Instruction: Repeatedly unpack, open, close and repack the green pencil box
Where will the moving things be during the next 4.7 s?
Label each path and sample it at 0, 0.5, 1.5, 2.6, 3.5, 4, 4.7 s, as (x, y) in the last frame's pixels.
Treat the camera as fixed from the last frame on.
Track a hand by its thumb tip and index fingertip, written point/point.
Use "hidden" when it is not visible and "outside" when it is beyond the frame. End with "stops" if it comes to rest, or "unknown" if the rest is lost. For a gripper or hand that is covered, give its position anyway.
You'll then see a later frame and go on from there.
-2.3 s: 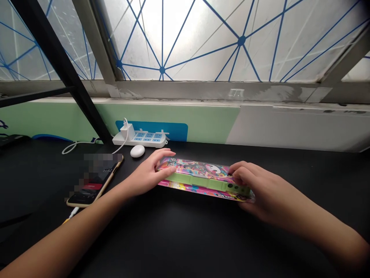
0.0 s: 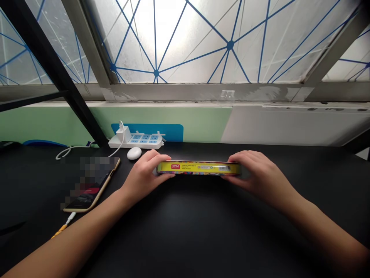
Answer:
green cartoon pencil box: (198, 167) (198, 178) hidden hidden hidden hidden hidden
colorful printed backing card: (198, 162) (200, 168) (209, 176) (209, 176) (207, 176) (210, 176) (206, 175)
clear plastic blister tray: (199, 168) (199, 179) hidden hidden hidden hidden (159, 173)
left hand: (171, 172)/(171, 160) (172, 173)/(174, 172) (165, 166)/(168, 159) (163, 171)/(166, 161) (164, 172)/(165, 162) (162, 174)/(169, 167) (160, 175)/(165, 161)
right hand: (227, 173)/(229, 167) (219, 184)/(213, 175) (209, 194)/(198, 180) (205, 199)/(193, 177) (215, 203)/(206, 176) (178, 210)/(168, 174) (172, 206)/(163, 172)

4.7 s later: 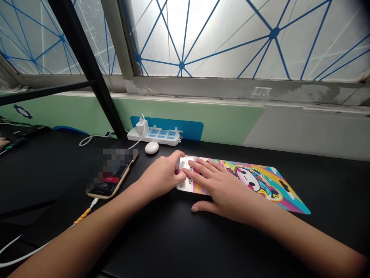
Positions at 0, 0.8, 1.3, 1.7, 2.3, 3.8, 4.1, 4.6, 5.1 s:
green cartoon pencil box: hidden (189, 174) (198, 174) (196, 172) (199, 168) (212, 163) stops
colorful printed backing card: (233, 181) (251, 186) (279, 195) (283, 195) (297, 183) (218, 200) (218, 199) (216, 194) (216, 195)
clear plastic blister tray: (179, 171) (184, 175) (198, 176) (199, 174) (201, 170) (217, 163) stops
left hand: (181, 173)/(186, 159) (186, 165)/(189, 154) (165, 157)/(169, 148) (184, 163)/(184, 151) (199, 187)/(202, 162) (207, 170)/(212, 158) (211, 170)/(212, 160) (208, 165)/(210, 157) (207, 165)/(210, 157)
right hand: (192, 207)/(184, 170) (210, 207)/(196, 174) (238, 202)/(221, 178) (245, 196)/(224, 178) (272, 186)/(236, 170) (182, 215)/(174, 187) (179, 216)/(177, 187) (180, 206)/(182, 193) (182, 207)/(183, 202)

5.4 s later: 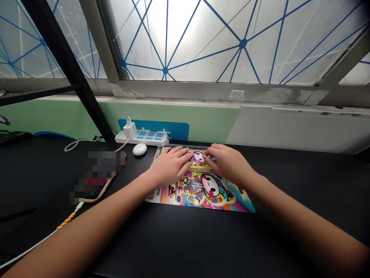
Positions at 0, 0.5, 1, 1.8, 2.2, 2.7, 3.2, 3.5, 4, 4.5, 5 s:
green cartoon pencil box: (194, 159) (194, 159) (194, 158) (195, 157) (196, 159) (203, 192) (202, 195) (204, 201) (206, 201) (208, 201) (201, 192)
left hand: (190, 164)/(194, 155) (190, 164)/(194, 156) (189, 164)/(191, 151) (181, 159)/(176, 143) (180, 162)/(175, 147) (164, 195)/(179, 191) (165, 209)/(165, 167) (166, 210)/(162, 161) (166, 213)/(163, 160) (165, 210)/(159, 175) (168, 192)/(165, 178)
right hand: (203, 156)/(205, 161) (212, 165)/(212, 153) (211, 165)/(214, 153) (211, 166)/(220, 154) (216, 162)/(218, 152) (240, 208)/(233, 202) (233, 217)/(230, 192) (244, 186)/(239, 186) (243, 179)/(242, 176) (255, 188)/(247, 183) (233, 208)/(222, 194)

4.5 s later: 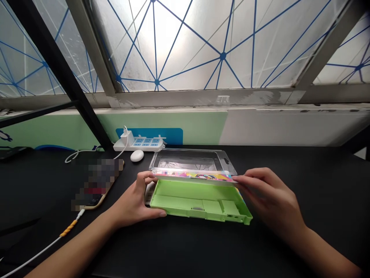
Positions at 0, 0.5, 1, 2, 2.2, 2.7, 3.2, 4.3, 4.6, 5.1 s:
green cartoon pencil box: (199, 198) (192, 190) (197, 191) (190, 189) (190, 189) (194, 190) (194, 192) (197, 195) (196, 191) (194, 193)
left hand: (162, 211)/(155, 178) (163, 193)/(161, 181) (167, 192)/(167, 189) (166, 210)/(159, 167) (165, 210)/(157, 165) (167, 209)/(159, 164) (151, 185)/(165, 173) (155, 186)/(164, 173) (147, 189)/(162, 171) (162, 212)/(163, 172)
right hand: (241, 183)/(233, 179) (223, 203)/(211, 191) (224, 185)/(222, 178) (195, 183)/(190, 181) (195, 181)/(190, 179) (202, 182)/(191, 179) (208, 208)/(201, 219) (242, 229)/(213, 176) (229, 207)/(211, 173) (218, 215)/(203, 177)

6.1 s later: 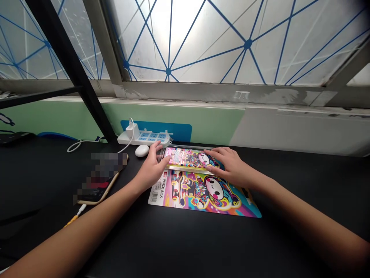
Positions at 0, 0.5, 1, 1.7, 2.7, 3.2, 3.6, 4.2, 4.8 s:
green cartoon pencil box: (197, 160) (198, 161) (192, 157) (194, 159) (198, 173) stops
colorful printed backing card: (202, 192) (203, 193) (211, 214) (215, 227) (281, 193) (274, 190) (275, 190) (287, 195) (289, 199)
clear plastic blister tray: (201, 161) (204, 162) (197, 159) (200, 160) (205, 175) stops
left hand: (170, 155)/(161, 141) (167, 154)/(162, 144) (160, 153)/(162, 149) (174, 164)/(187, 156) (169, 175)/(193, 172) (174, 177)/(194, 171) (178, 180)/(195, 172) (174, 177)/(195, 172) (177, 178)/(195, 173)
right hand: (207, 167)/(203, 152) (180, 221)/(173, 193) (186, 247)/(180, 219) (179, 207)/(192, 201) (249, 170)/(267, 177) (244, 166)/(264, 174) (240, 170)/(251, 174) (245, 175)/(254, 176) (238, 173)/(246, 174)

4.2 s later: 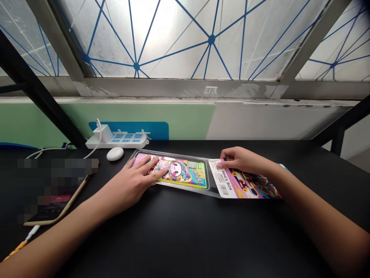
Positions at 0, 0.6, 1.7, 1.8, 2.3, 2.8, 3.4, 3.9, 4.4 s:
green cartoon pencil box: (171, 171) (171, 171) (172, 178) (172, 178) (148, 175) hidden hidden hidden hidden
colorful printed backing card: (250, 180) (251, 184) (244, 190) (242, 190) (213, 183) (175, 172) (179, 172) stops
clear plastic blister tray: (175, 172) (176, 172) (175, 179) (175, 179) (146, 177) (123, 175) (127, 176) stops
left hand: (147, 178)/(169, 170) (151, 179)/(169, 170) (115, 146)/(138, 140) (115, 146)/(138, 141) (112, 146)/(136, 141) (111, 146)/(133, 141) (110, 145)/(133, 140) (138, 160)/(136, 148) (140, 155)/(135, 149)
right hand: (216, 167)/(225, 166) (209, 166)/(218, 166) (205, 168)/(207, 165) (203, 168)/(204, 162) (173, 164)/(178, 160) (136, 162)/(149, 155) (233, 138)/(218, 143) (208, 150)/(208, 149) (205, 156)/(209, 147)

